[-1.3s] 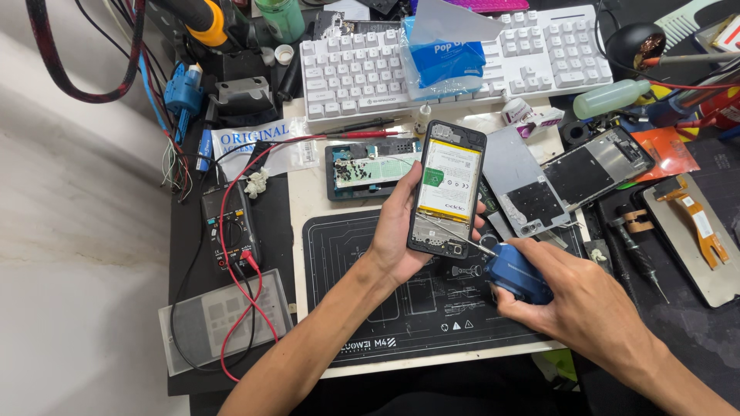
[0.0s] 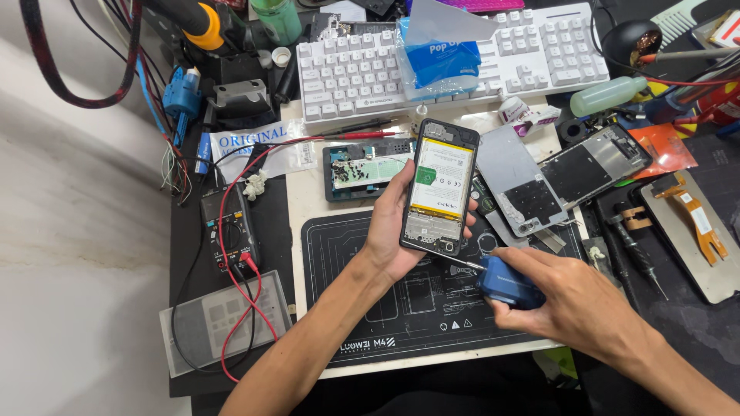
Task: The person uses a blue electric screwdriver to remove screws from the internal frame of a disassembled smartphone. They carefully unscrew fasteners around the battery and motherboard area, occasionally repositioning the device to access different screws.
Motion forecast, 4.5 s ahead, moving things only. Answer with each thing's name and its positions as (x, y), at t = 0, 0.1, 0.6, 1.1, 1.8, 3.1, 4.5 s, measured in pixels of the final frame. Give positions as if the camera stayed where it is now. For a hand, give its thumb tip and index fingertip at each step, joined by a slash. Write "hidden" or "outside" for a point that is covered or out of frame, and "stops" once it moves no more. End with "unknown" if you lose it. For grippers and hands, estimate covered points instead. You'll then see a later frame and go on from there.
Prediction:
blue electric screwdriver: (510, 283) (513, 284) (521, 284) (528, 282) (577, 268) (518, 275) (517, 255)
left hand: (408, 163)/(464, 175) (408, 162)/(464, 173) (408, 163)/(465, 174) (402, 160)/(459, 170) (397, 157)/(452, 161) (407, 165)/(463, 171) (410, 167)/(464, 172)
right hand: (491, 311)/(492, 251) (493, 310)/(495, 253) (499, 311)/(502, 250) (508, 309)/(509, 251) (560, 301)/(559, 238) (498, 308)/(497, 242) (494, 277)/(505, 229)

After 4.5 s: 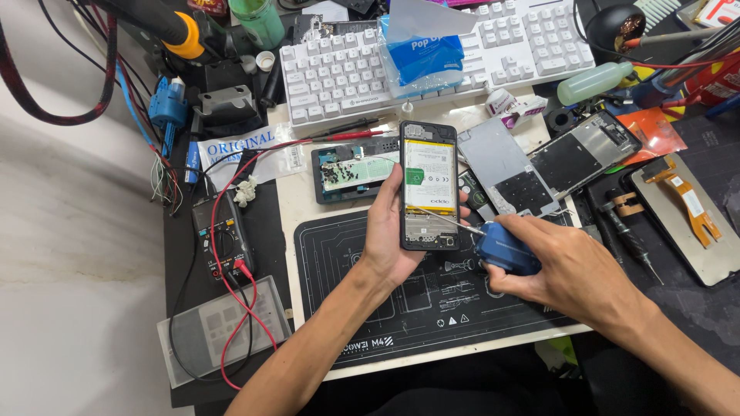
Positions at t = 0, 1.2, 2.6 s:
opened smartphone with exposed battery: (429, 186) (600, 251) (614, 284)
blue electric screwdriver: (506, 248) (672, 248) (691, 284)
left hand: (395, 166)/(449, 168) (603, 263)/(615, 256) (621, 293)/(641, 287)
right hand: (484, 272)/(494, 223) (706, 258)/(671, 238) outside

